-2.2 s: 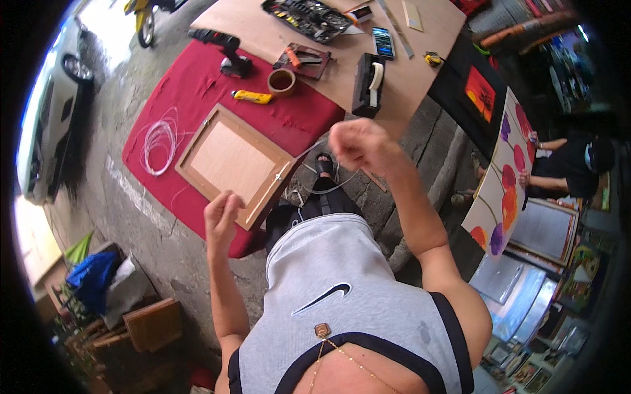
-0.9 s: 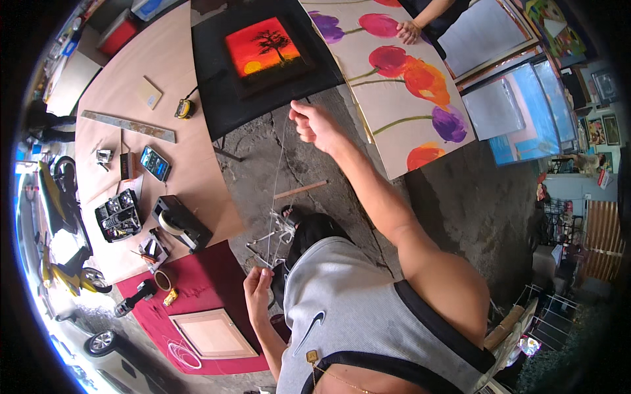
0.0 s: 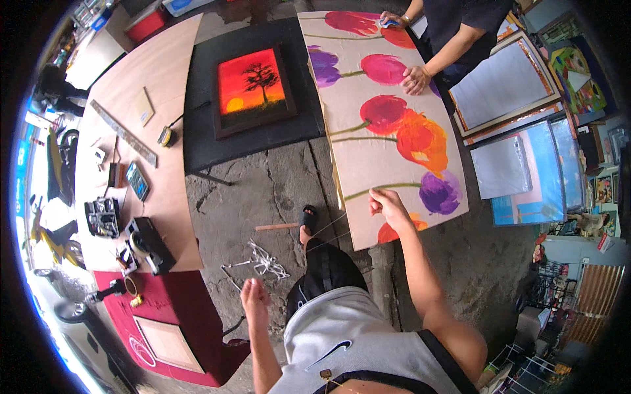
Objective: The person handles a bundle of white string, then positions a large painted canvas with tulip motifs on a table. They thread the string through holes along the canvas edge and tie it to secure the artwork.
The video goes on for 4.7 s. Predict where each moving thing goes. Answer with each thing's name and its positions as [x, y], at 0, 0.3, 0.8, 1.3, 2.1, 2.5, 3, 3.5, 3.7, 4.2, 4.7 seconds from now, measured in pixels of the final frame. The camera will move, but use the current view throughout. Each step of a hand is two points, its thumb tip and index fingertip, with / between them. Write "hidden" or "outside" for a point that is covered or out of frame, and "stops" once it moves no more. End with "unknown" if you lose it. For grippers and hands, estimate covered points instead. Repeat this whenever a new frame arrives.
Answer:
white string: [315, 234] [235, 219] [267, 81] [291, 21] [292, 22] [292, 21] [295, 27] [292, 21] [292, 21] [292, 21] hidden
large tulip canvas: [380, 113] [380, 113] [380, 113] [380, 113] [354, 98] stops
left hand: [253, 279]/[259, 287] [210, 167]/[218, 177] [270, 26]/[263, 22] [298, 38]/[292, 32] stops
right hand: [372, 189]/[371, 200] [388, 159]/[384, 163] [384, 96]/[395, 88] [383, 91]/[395, 85] [384, 89]/[394, 83] [384, 84]/[393, 78] [385, 80]/[394, 76] [381, 118]/[391, 107] [380, 118]/[391, 108] [378, 116]/[391, 106] [381, 100]/[392, 90]

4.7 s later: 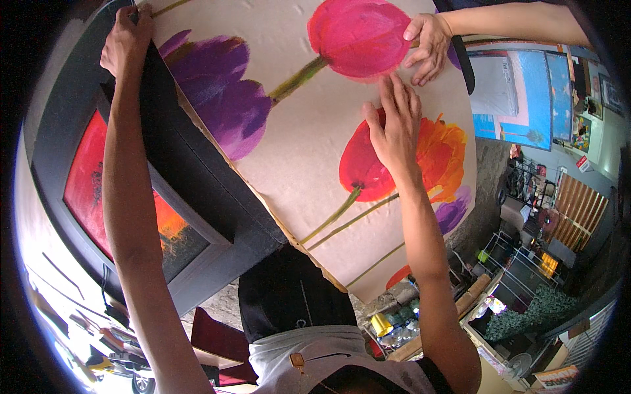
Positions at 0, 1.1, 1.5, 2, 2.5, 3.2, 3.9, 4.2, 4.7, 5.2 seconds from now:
white string: hidden hidden hidden outside outside [112, 6] [225, 82] [222, 78] [203, 99] [199, 109]
large tulip canvas: [308, 106] [310, 108] [309, 108] [308, 107] [304, 104] [305, 89] [333, 93] stops
left hand: [147, 11]/[130, 12] [148, 9]/[131, 10] [147, 11]/[132, 11] [149, 8]/[131, 9] [148, 8]/[130, 11] [143, 12]/[123, 16] [254, 171]/[239, 159] [251, 172]/[240, 165] [237, 173]/[225, 170] [233, 176]/[222, 173]
right hand: [366, 106]/[384, 78] [362, 60]/[378, 41] [349, 71]/[363, 45] [351, 65]/[372, 37] [299, 256]/[288, 209] [329, 291]/[334, 266] [380, 299]/[385, 289] [420, 264]/[426, 253] [450, 79]/[452, 68] [422, 68]/[421, 56]

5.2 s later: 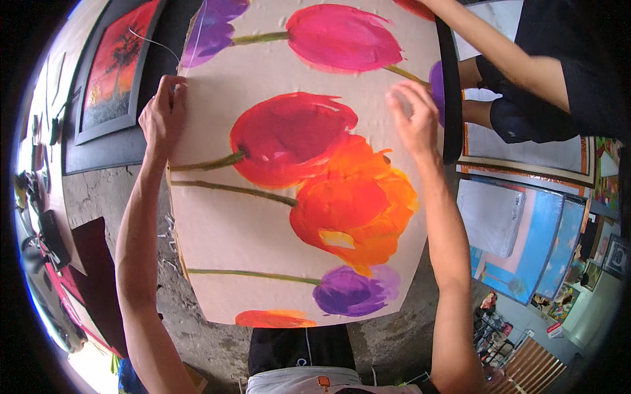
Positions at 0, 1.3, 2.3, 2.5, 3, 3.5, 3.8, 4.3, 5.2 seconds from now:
white string: [199, 28] outside outside outside outside stops
right hand: [392, 99]/[398, 90] [410, 84]/[420, 77] stops

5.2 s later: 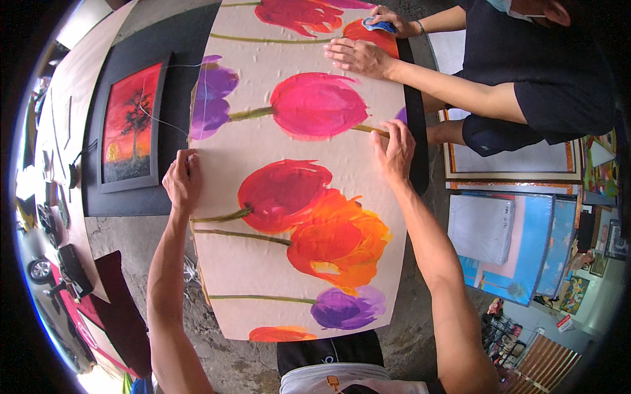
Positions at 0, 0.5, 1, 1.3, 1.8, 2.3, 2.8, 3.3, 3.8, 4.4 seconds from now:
white string: [203, 69] [203, 70] [204, 71] [204, 71] [206, 69] [205, 70] [205, 73] [208, 88] [208, 95] [208, 101]
right hand: [375, 134]/[386, 124] [373, 134]/[383, 122] [355, 131]/[348, 113] [352, 131]/[344, 116] [347, 133]/[345, 116] [345, 138]/[347, 119] [347, 137]/[345, 123] [343, 134]/[347, 110] [338, 150]/[331, 135] [337, 150]/[332, 136]

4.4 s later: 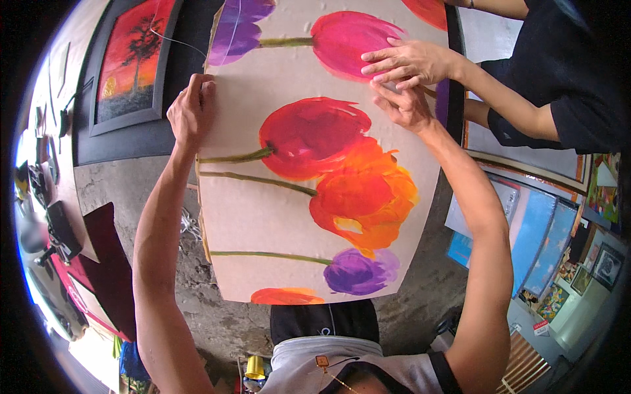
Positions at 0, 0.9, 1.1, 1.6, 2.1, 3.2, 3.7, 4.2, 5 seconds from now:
white string: [235, 26] [231, 43] [229, 45] [231, 45] [231, 45] [242, 16] [232, 9] [226, 7] outside
right hand: [375, 99]/[373, 83] [369, 83]/[374, 57] [359, 82]/[372, 55] [349, 82]/[358, 56] [332, 76]/[344, 55] [349, 39]/[362, 29] [435, 192]/[423, 193] [424, 190]/[416, 192] [423, 193]/[418, 197]

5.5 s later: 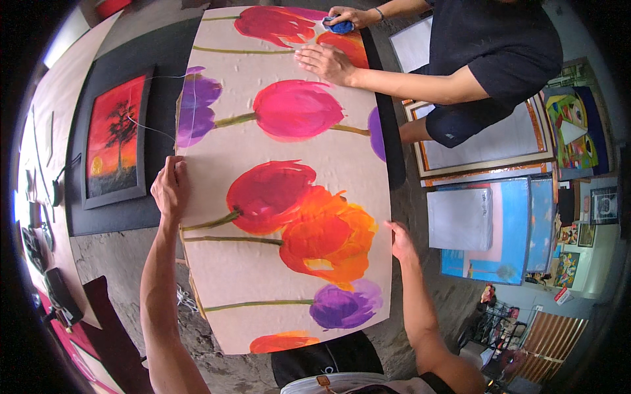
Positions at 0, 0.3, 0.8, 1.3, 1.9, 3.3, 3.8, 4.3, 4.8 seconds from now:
right hand: [388, 222]/[383, 225] [388, 220]/[386, 221] [350, 151]/[353, 134] [333, 98]/[336, 84] [322, 90]/[323, 78] [307, 96]/[307, 83] [305, 87]/[310, 75] [309, 96]/[311, 82] [306, 93]/[310, 80]

